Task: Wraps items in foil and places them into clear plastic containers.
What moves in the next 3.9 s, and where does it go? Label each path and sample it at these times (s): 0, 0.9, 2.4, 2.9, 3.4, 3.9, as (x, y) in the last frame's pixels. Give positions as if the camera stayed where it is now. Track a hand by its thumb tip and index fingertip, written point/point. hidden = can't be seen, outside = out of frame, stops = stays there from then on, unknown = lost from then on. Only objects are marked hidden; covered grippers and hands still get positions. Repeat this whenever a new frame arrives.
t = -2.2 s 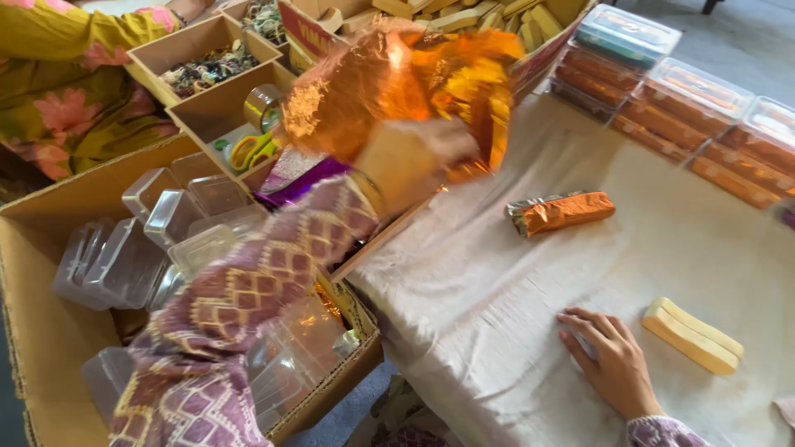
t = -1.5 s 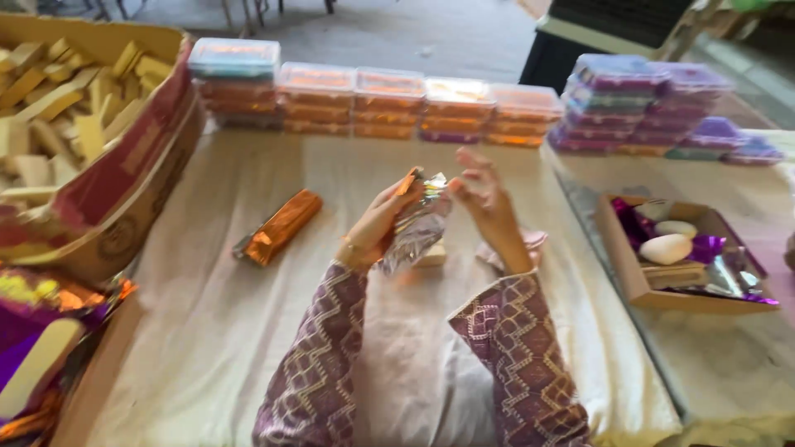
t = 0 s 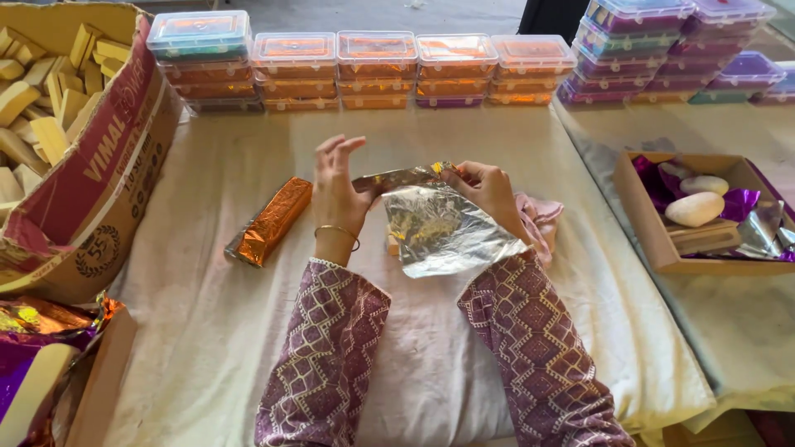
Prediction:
orange and silver foil sheet: (441, 223) (440, 226) (393, 181) (344, 191) (326, 218) (328, 214)
stack of pale wooden sticks: (393, 245) (393, 245) (393, 245) (393, 245) (422, 241) (443, 217)
left hand: (388, 186)/(361, 146) (452, 285)/(464, 175) (431, 249)/(426, 159) (414, 226)/(379, 149) (378, 220)/(349, 169) (373, 247)/(377, 212)
right hand: (444, 175)/(448, 176) (468, 171)/(471, 166) (478, 164)/(467, 153) (433, 250)/(420, 208) (440, 256)/(432, 225) (458, 237)/(458, 201)

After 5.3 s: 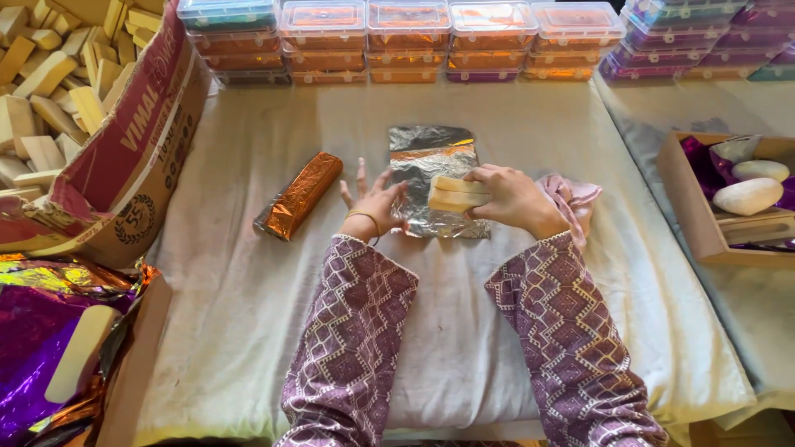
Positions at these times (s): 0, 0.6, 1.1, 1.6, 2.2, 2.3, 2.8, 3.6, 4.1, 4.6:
orange and silver foil sheet: (435, 174) (438, 175) (438, 175) (439, 175) (436, 173) (436, 173) (438, 178) (436, 201) (435, 203) (442, 200)
stack of pale wooden sticks: (457, 195) (443, 221) (440, 220) (443, 215) (443, 210) (440, 208) (441, 206) hidden hidden hidden
left hand: (411, 228)/(409, 183) (425, 234)/(410, 182) (428, 233)/(429, 194) (439, 250)/(449, 188) (432, 229)/(442, 192) (428, 223)/(438, 192) (430, 215)/(430, 205) (427, 214)/(421, 215) (390, 240)/(394, 218) (439, 224)/(444, 216)
right hand: (467, 216)/(469, 181) (463, 243)/(451, 203) (464, 239)/(455, 203) (464, 229)/(458, 194) (469, 238)/(450, 186) (469, 228)/(452, 186) (464, 216)/(459, 193) (459, 210)/(459, 211) stops

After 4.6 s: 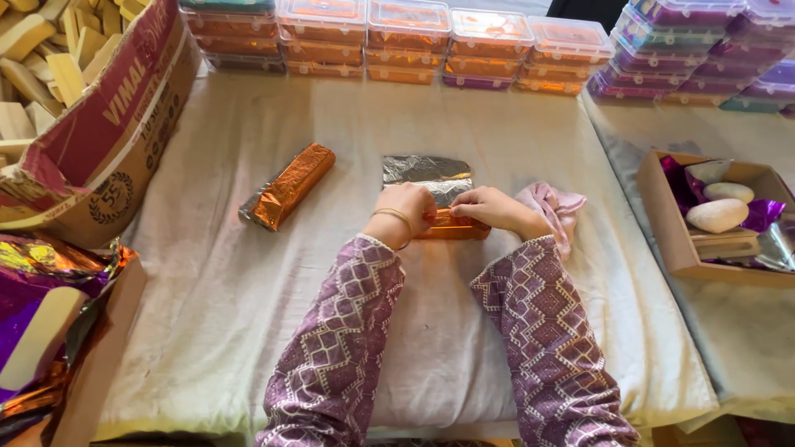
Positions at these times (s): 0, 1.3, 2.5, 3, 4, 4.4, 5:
orange and silver foil sheet: (437, 202) (430, 200) (426, 202) (424, 200) (421, 211) (422, 213) (430, 214)
left hand: (434, 226)/(439, 219) (414, 232)/(424, 204) (393, 222)/(404, 192) (383, 237)/(385, 200) (391, 189)/(380, 172) (422, 198)/(401, 178) (429, 209)/(427, 189)
right hand: (454, 211)/(453, 212) (452, 224)/(442, 199) (450, 231)/(443, 201) stops

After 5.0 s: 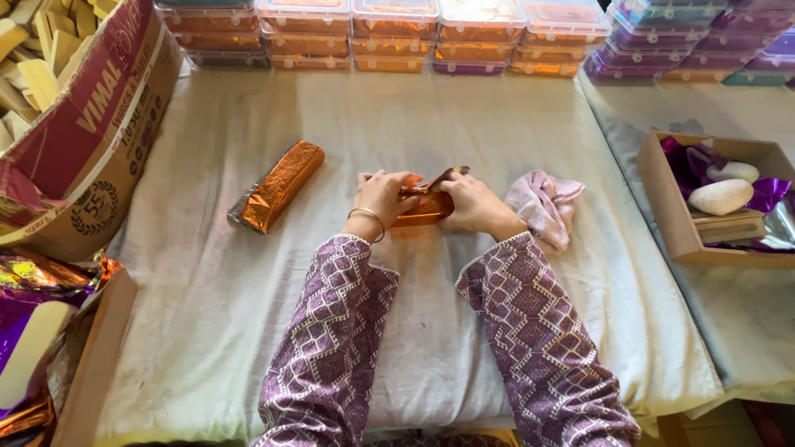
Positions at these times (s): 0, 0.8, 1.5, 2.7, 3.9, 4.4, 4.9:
left hand: (421, 200)/(418, 180) (413, 192)/(426, 160) (413, 179)/(417, 177) (412, 180)/(414, 179) (409, 193)/(415, 187) (387, 189)/(399, 180) (350, 168)/(363, 167)
right hand: (443, 224)/(435, 190) (442, 226)/(432, 183) (433, 211)/(424, 173) (438, 224)/(439, 193) (440, 200)/(431, 192) (437, 204)/(432, 193) (446, 208)/(444, 195)

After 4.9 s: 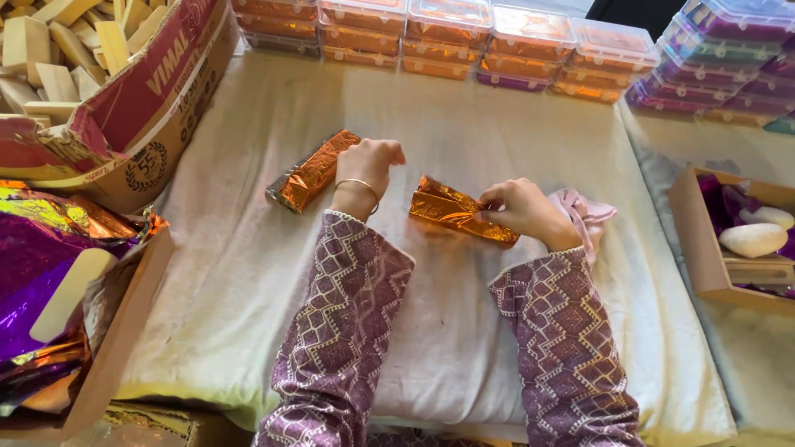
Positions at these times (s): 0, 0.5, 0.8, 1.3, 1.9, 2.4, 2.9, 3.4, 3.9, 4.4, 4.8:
orange and silver foil sheet: (461, 212) (473, 218) (467, 216) (458, 213) (477, 217) (475, 208) (473, 171) (469, 171) (424, 156) (354, 170) (356, 171)
left hand: (391, 165)/(404, 166) (443, 207)/(453, 197) (441, 205)/(449, 197) (411, 178)/(418, 182) (451, 218)/(465, 202) (451, 205)/(465, 194) (447, 168)/(472, 152) (445, 172)/(467, 151) (409, 170)/(415, 142) (347, 190)/(332, 169) (341, 189)/(315, 147)
right hand: (480, 216)/(479, 204) (481, 207)/(477, 198) (474, 224)/(475, 206) (478, 216)/(477, 202) (483, 214)/(483, 201) (484, 198)/(488, 192) (517, 171)/(515, 143) (517, 173)/(515, 165) (548, 153)/(551, 150) (544, 158)/(546, 154) (545, 157)/(545, 153)

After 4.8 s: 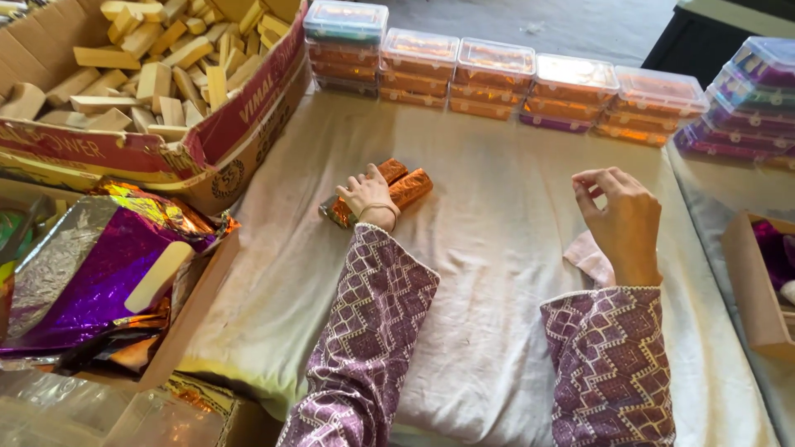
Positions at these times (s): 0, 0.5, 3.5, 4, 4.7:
clear plastic hinged container: hidden hidden outside outside (503, 189)
pink cloth: (586, 257) (586, 257) hidden hidden (667, 192)
left hand: (389, 209)/(369, 171) (410, 218)/(379, 170) outside outside (423, 179)/(415, 177)

